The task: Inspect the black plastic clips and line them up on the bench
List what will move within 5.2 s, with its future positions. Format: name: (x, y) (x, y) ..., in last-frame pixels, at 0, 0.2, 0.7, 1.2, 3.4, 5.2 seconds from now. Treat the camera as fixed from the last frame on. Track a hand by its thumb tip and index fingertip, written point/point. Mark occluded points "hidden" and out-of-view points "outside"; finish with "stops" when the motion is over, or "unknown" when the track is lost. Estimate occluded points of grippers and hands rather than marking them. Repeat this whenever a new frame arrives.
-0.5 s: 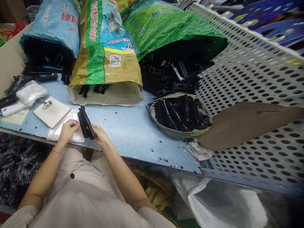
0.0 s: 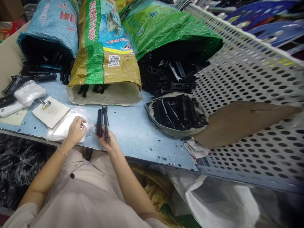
bunch of black plastic clips: (103, 122) (108, 124) (96, 122) (104, 128) hidden hidden
left hand: (83, 126)/(86, 122) (90, 123)/(90, 123) (81, 122)/(76, 121) (77, 127)/(83, 120) unknown
right hand: (102, 126)/(101, 125) (106, 128)/(105, 126) (96, 127)/(95, 126) (101, 133)/(99, 129) (104, 93)/(103, 89) (115, 104)/(113, 108)

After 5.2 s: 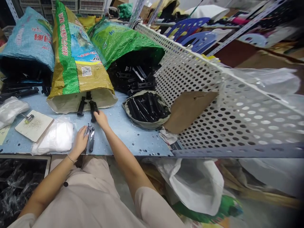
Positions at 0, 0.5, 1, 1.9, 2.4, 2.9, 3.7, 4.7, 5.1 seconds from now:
bunch of black plastic clips: hidden hidden hidden hidden hidden hidden (89, 96) (77, 130) (77, 132)
bunch of black plastic clips: hidden hidden hidden (75, 130) (76, 131) (78, 133) (87, 137) stops
bunch of black plastic clips: (94, 111) (85, 133) (78, 130) (86, 140) stops
bunch of black plastic clips: (90, 138) (105, 140) stops
left hand: (87, 133)/(87, 126) (85, 126)/(88, 121) unknown
right hand: (94, 110)/(94, 113) (89, 126)/(90, 125) (82, 136)/(86, 140) (81, 123)/(82, 122) (81, 124)/(83, 124) (84, 122)/(85, 124) (87, 98)/(87, 98) (84, 125)/(84, 123) (84, 121)/(83, 128)

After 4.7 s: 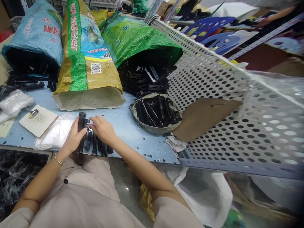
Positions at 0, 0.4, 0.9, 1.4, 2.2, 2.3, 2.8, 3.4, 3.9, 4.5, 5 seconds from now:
bunch of black plastic clips: hidden hidden hidden hidden (141, 90) (120, 98) (86, 122) (82, 137) (81, 134) (92, 130) (93, 126)
bunch of black plastic clips: (82, 129) (82, 130) (82, 132) (85, 136) (87, 132) stops
bunch of black plastic clips: (97, 145) (97, 145) (97, 141) (112, 135) stops
bunch of black plastic clips: hidden hidden hidden (125, 96) (114, 101) stops
left hand: (85, 127)/(81, 115) (85, 128)/(81, 116) (80, 127)/(78, 124) (84, 131)/(83, 126) (91, 127)/(92, 122) (95, 123)/(96, 119) (88, 130)/(79, 115) (87, 135)/(81, 121) (80, 125)/(75, 121) (84, 127)/(84, 121) (69, 134)/(70, 133)
right hand: (90, 123)/(89, 121) (89, 119)/(88, 126) (94, 131)/(94, 135) (125, 98)/(125, 92) (155, 90)/(155, 87) (140, 100)/(138, 99) (87, 127)/(90, 115) (87, 125)/(88, 125) (83, 143)/(83, 144) (95, 140)/(92, 136) (96, 134)/(90, 132)

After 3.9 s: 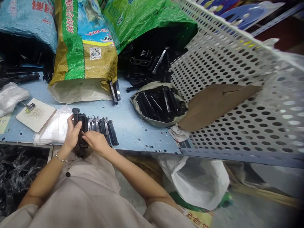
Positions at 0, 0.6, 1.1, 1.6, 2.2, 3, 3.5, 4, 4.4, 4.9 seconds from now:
bunch of black plastic clips: (81, 129) (93, 124) (93, 120) (90, 118) (85, 117) (91, 133) (83, 134) (41, 160) hidden hidden
bunch of black plastic clips: (86, 127) (86, 127) (86, 127) (86, 127) (86, 127) (86, 127) (86, 127) (86, 127) (85, 125) (81, 122)
small clear plastic bag: hidden (62, 126) (62, 126) (62, 125) (62, 127) (62, 125) (61, 124) (41, 151) hidden hidden
left hand: (79, 119)/(74, 115) (84, 121)/(83, 114) (68, 128)/(70, 127) (73, 125)/(70, 126) (62, 131)/(71, 129) (66, 129)/(71, 121) (67, 132)/(73, 123) (38, 176)/(46, 168) (46, 151)/(48, 146) (67, 126)/(65, 128)
right hand: (83, 137)/(83, 138) (95, 134)/(92, 130) (96, 128)/(90, 126) (94, 126)/(87, 125) (89, 124)/(85, 124) (96, 137)/(86, 141) (90, 134)/(80, 141) (82, 136)/(82, 128) (92, 128)/(92, 123) (85, 129)/(86, 129)

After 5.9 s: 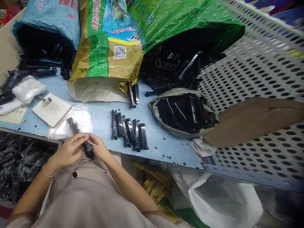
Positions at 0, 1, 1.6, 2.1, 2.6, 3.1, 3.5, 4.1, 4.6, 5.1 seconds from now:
bunch of black plastic clips: (117, 124) (116, 124) (109, 126) (97, 123) (99, 133) (90, 132) (58, 161) hidden hidden hidden
bunch of black plastic clips: (128, 132) (128, 132) (128, 132) (128, 132) (128, 132) (128, 132) (128, 132) (120, 130) (102, 126) (101, 121)
small clear plastic bag: hidden (75, 123) (77, 122) (76, 123) (76, 123) (83, 125) (57, 153) hidden hidden hidden
right hand: (83, 139)/(83, 136) (118, 128)/(119, 120) (107, 131)/(106, 126) (97, 128)/(98, 128) (100, 139)/(96, 141) (92, 134)/(91, 137) (85, 152)/(78, 144) (123, 134)/(124, 128) (101, 131)/(99, 129) (100, 126)/(100, 128)

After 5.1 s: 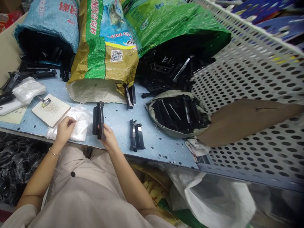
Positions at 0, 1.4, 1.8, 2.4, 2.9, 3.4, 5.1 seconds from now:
bunch of black plastic clips: (99, 120) (65, 145) hidden hidden hidden hidden hidden
bunch of black plastic clips: (137, 136) (137, 136) (134, 134) (94, 121) (89, 124) (103, 134) hidden
small clear plastic bag: (76, 123) (65, 137) hidden hidden hidden hidden hidden
left hand: (75, 123)/(75, 122) (62, 159)/(68, 150) (67, 133)/(69, 129) (85, 124)/(82, 125) (82, 124)/(79, 125) (76, 126)/(81, 116) (100, 124)/(101, 120)
right hand: (98, 126)/(98, 127) (95, 141)/(91, 134) (134, 138)/(135, 137) (95, 127)/(94, 126) (92, 130)/(90, 129) (99, 140)/(96, 139) unknown

